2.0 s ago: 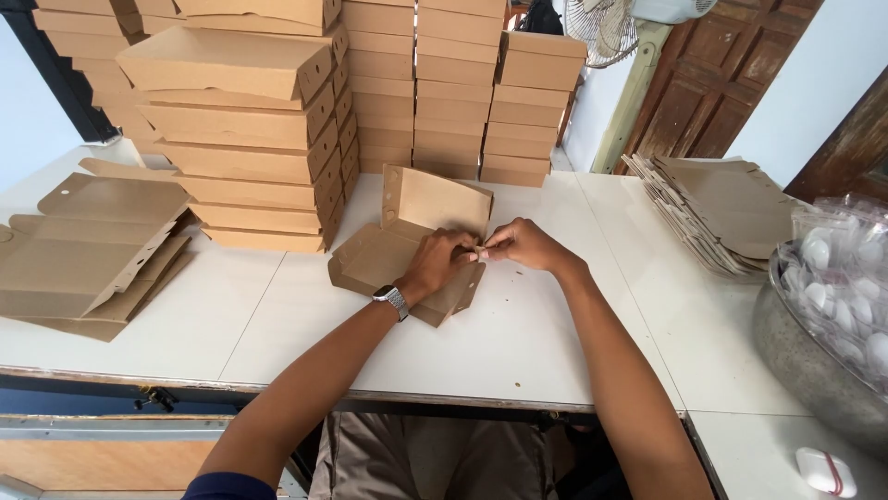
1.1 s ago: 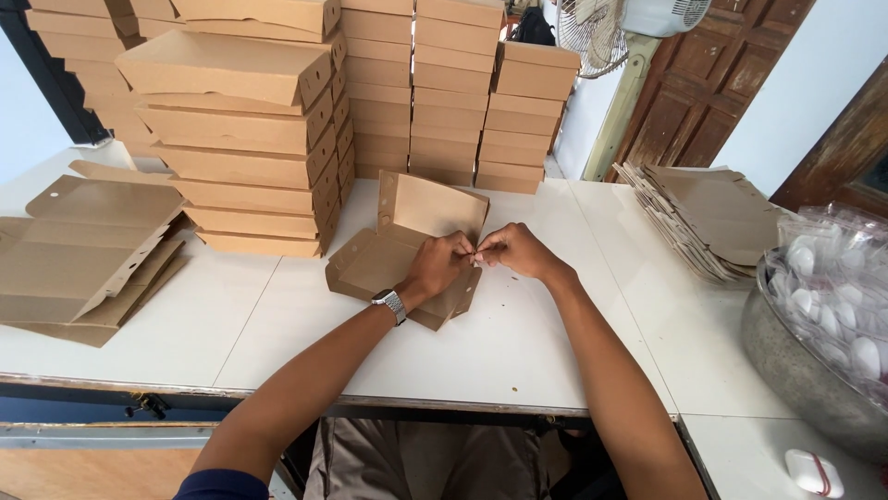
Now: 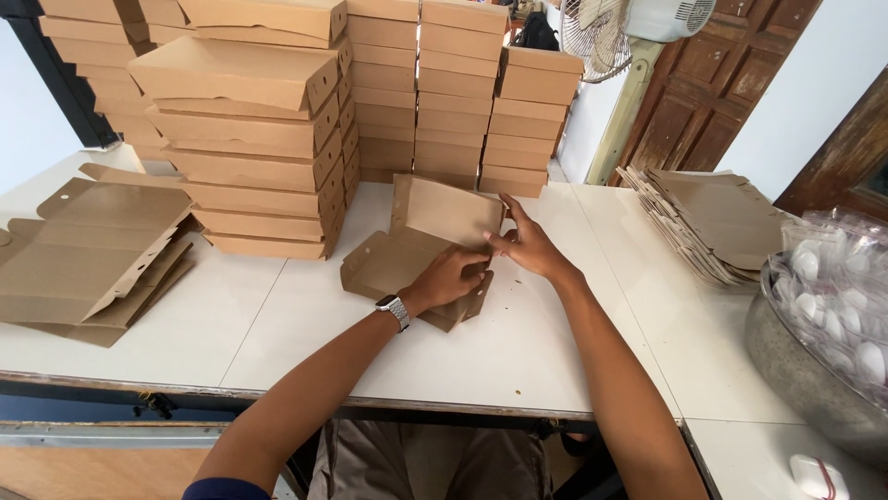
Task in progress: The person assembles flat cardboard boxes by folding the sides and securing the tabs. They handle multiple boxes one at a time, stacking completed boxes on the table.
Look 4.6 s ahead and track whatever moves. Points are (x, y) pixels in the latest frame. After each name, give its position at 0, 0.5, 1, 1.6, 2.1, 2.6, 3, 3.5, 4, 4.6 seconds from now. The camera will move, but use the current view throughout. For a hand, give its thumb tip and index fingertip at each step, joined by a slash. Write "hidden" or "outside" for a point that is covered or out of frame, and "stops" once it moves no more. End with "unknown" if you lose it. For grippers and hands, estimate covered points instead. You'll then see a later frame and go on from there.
brown cardboard lidded box: (427, 250) (480, 232) (517, 179) (486, 146) (505, 210) (487, 257) (494, 254) (492, 252) (492, 253) (482, 243)
left hand: (484, 275)/(496, 259) (471, 229)/(474, 231) (448, 201)/(392, 173) (458, 208)/(431, 187) (446, 201)/(428, 179) (420, 188)/(413, 185) (431, 190)/(425, 181) (428, 188)/(430, 175) (439, 192)/(422, 171) (425, 186)/(418, 166)
right hand: (490, 240)/(503, 195) (554, 202)/(554, 187) (606, 190)/(612, 178) (585, 171)/(561, 170) (642, 180)/(604, 186) (535, 202)/(535, 192) (532, 193)/(536, 173) (544, 181)/(544, 169) (544, 181)/(557, 170) (535, 188)/(542, 173)

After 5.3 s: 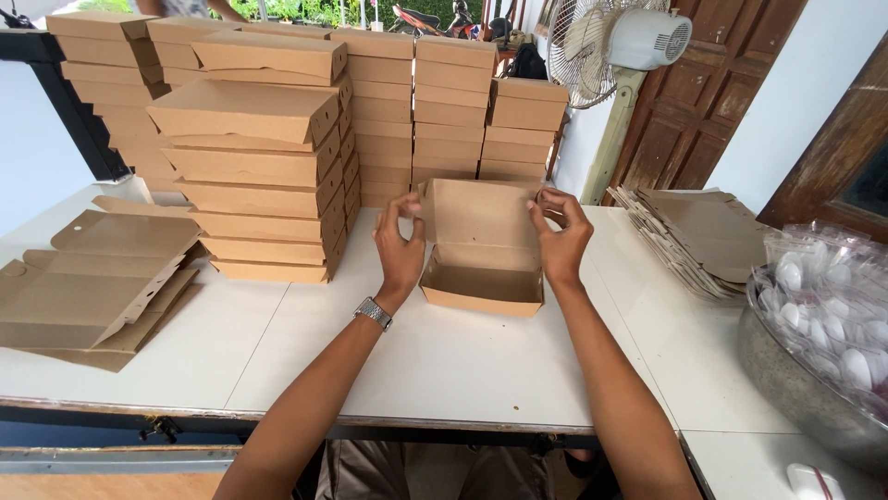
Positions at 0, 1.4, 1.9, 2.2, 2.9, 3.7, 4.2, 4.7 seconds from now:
brown cardboard lidded box: (483, 249) (428, 237) (426, 234) (424, 238) (421, 232) (417, 233) (416, 229) (411, 237)
left hand: (415, 222)/(418, 197) (452, 228)/(457, 228) (455, 234)/(451, 232) (458, 239)/(452, 242) (456, 230)/(458, 231) (454, 236)/(453, 233) (454, 236)/(452, 219) (458, 247)/(454, 217)
right hand: (532, 203)/(543, 194) (465, 234)/(463, 234) (463, 233)/(460, 234) (462, 236)/(459, 236) (462, 233)/(461, 233) (459, 235)/(460, 233) (461, 232)/(460, 230) (467, 228)/(465, 228)

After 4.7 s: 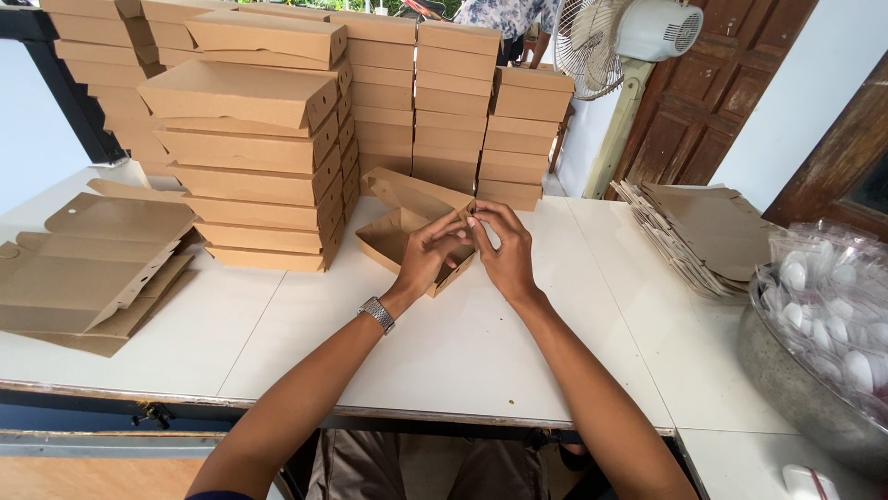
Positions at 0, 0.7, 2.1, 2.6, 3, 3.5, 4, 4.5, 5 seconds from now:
brown cardboard lidded box: (415, 226) (411, 227) (413, 204) (446, 204) (445, 214) (416, 208) stops
left hand: (462, 238)/(459, 207) (457, 227)/(457, 222) (486, 250)/(470, 254) (470, 290)/(469, 289) (490, 288)/(491, 259) (467, 230)/(480, 224) (472, 228)/(484, 225) (484, 238)/(483, 240) (476, 231)/(475, 231)
right hand: (472, 219)/(470, 218) (463, 226)/(464, 229) (498, 207)/(478, 215) (518, 198)/(540, 169) (485, 214)/(488, 196) (471, 218)/(474, 208) (475, 222)/(482, 210) (485, 208)/(473, 214) (473, 224)/(477, 225)

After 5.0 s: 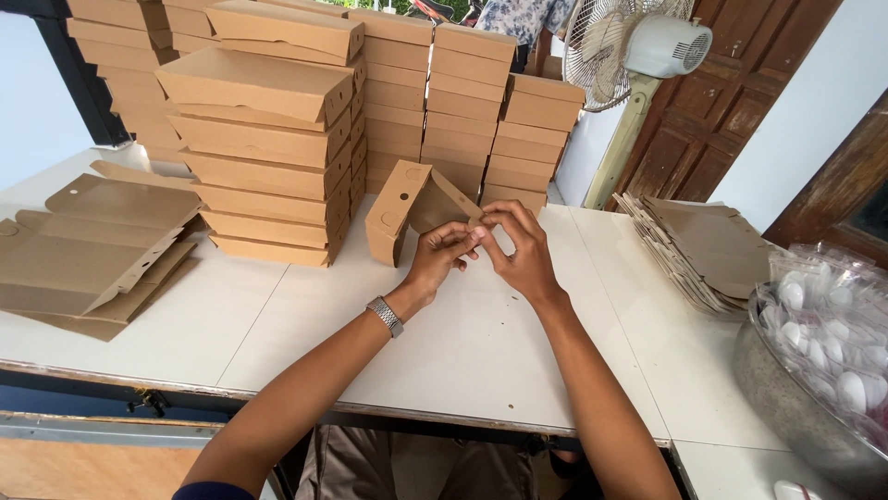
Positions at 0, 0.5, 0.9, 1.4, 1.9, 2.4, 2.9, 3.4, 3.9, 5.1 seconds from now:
left hand: (480, 234)/(479, 233) (478, 233)/(480, 232) (475, 231)/(475, 226) (474, 228)/(474, 221) (475, 228)/(475, 221) (479, 232)/(475, 221) (474, 236)/(477, 225) (471, 230)/(470, 220) (473, 231)/(470, 224) (445, 171)/(447, 196)
right hand: (479, 226)/(483, 227) (485, 221)/(488, 227) (480, 224)/(480, 231) (481, 221)/(481, 224) (483, 222)/(485, 229) (482, 225)/(482, 235) (480, 225)/(482, 233) (479, 227)/(479, 229) (477, 226)/(477, 228) (465, 261)/(505, 192)

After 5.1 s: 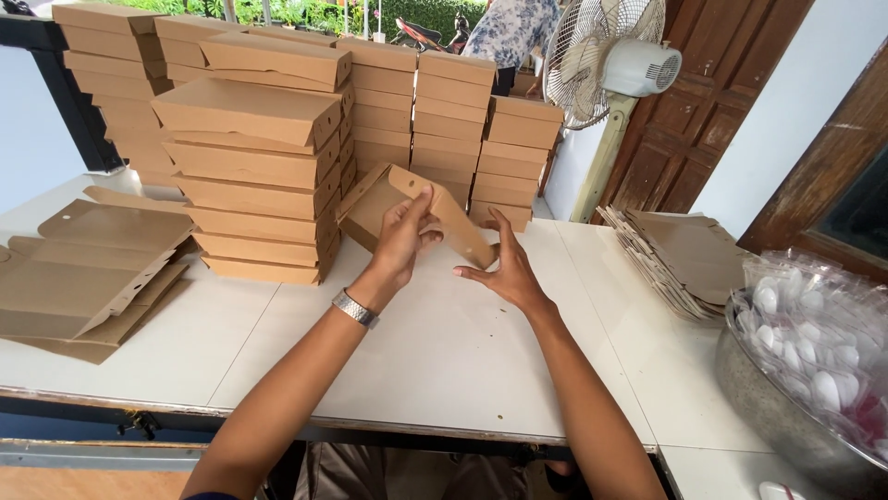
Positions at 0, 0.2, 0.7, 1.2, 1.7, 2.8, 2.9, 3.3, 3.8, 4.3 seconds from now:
brown cardboard lidded box: (413, 218) (426, 226) (466, 270) (460, 262) (457, 262) (455, 283) (453, 283) (447, 265) stops
left hand: (431, 187)/(435, 210) (420, 160)/(432, 181) (407, 250)/(381, 264) (410, 251)/(406, 262) (403, 253)/(399, 253) (405, 239)/(406, 250) (410, 243)/(405, 254) (416, 254)/(428, 244) (441, 248)/(448, 251) (461, 268)/(458, 243)
right hand: (454, 273)/(491, 205) (481, 239)/(499, 214) (506, 248)/(516, 255) (507, 248)/(512, 240) (504, 252)/(509, 238) (510, 308)/(492, 258) (502, 326)/(493, 257) (485, 266)/(502, 218) (485, 229)/(487, 216) (485, 230)/(487, 221)

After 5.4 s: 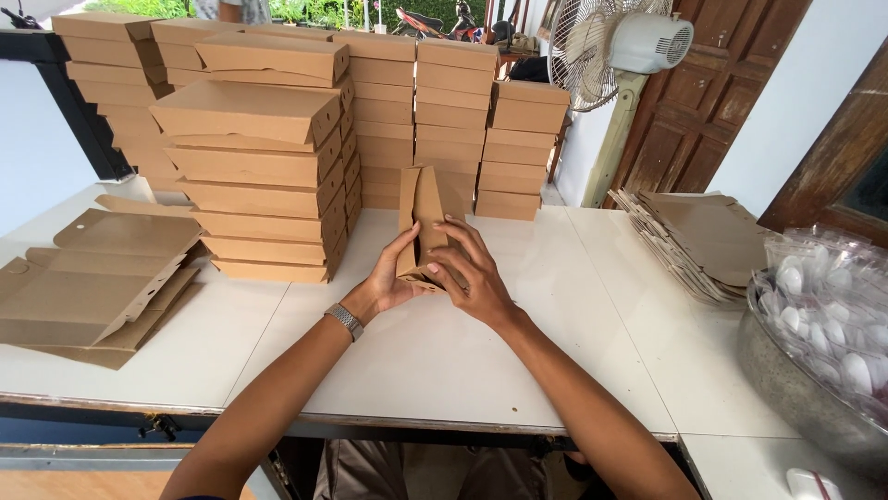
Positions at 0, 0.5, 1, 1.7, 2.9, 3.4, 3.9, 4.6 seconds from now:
brown cardboard lidded box: (434, 226) (436, 225) (460, 212) (452, 228) (448, 233) (469, 223) (233, 47) (257, 69)
left hand: (418, 223)/(446, 238) (424, 224)/(448, 238) (456, 275)/(441, 196) (437, 267)/(470, 237) (434, 257)/(441, 225) (461, 243)/(468, 220) (267, 93)/(256, 28) (248, 91)/(251, 62)
right hand: (430, 264)/(427, 255) (430, 266)/(448, 244) (498, 222)/(494, 202) (508, 210)/(503, 207) (503, 214)/(503, 216) (539, 207)/(517, 214) (529, 209)/(506, 224) (521, 212)/(500, 228)

